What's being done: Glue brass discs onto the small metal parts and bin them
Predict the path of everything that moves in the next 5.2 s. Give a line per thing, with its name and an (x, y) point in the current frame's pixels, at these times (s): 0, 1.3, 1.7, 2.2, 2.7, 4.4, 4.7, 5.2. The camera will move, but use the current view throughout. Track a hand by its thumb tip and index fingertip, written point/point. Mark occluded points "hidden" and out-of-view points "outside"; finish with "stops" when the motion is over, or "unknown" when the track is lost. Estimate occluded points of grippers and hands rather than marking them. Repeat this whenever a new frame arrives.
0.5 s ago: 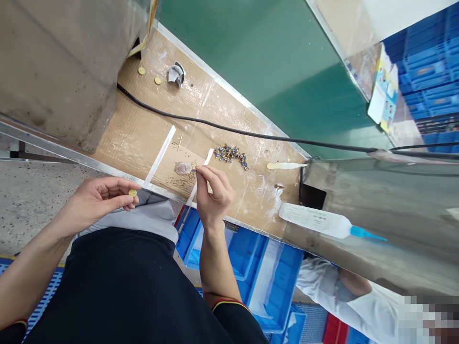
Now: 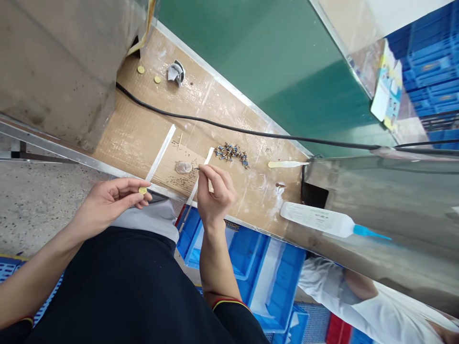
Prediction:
brass disc: (143, 191) (158, 195) (161, 197) (161, 199) (161, 201) (200, 212) (250, 230) hidden
small metal part: (196, 169) (196, 195) (173, 197) (166, 199) (166, 200) (200, 214) (250, 231) hidden
left hand: (149, 193)/(151, 184) (165, 196)/(167, 194) (169, 202)/(172, 190) (165, 203)/(173, 191) (163, 203)/(174, 191) unknown
right hand: (203, 171)/(197, 166) (200, 197)/(201, 193) (182, 203)/(181, 201) (174, 204)/(170, 200) (172, 205)/(169, 201) (204, 215)/(198, 209) (249, 228)/(245, 223) (236, 220)/(238, 221)

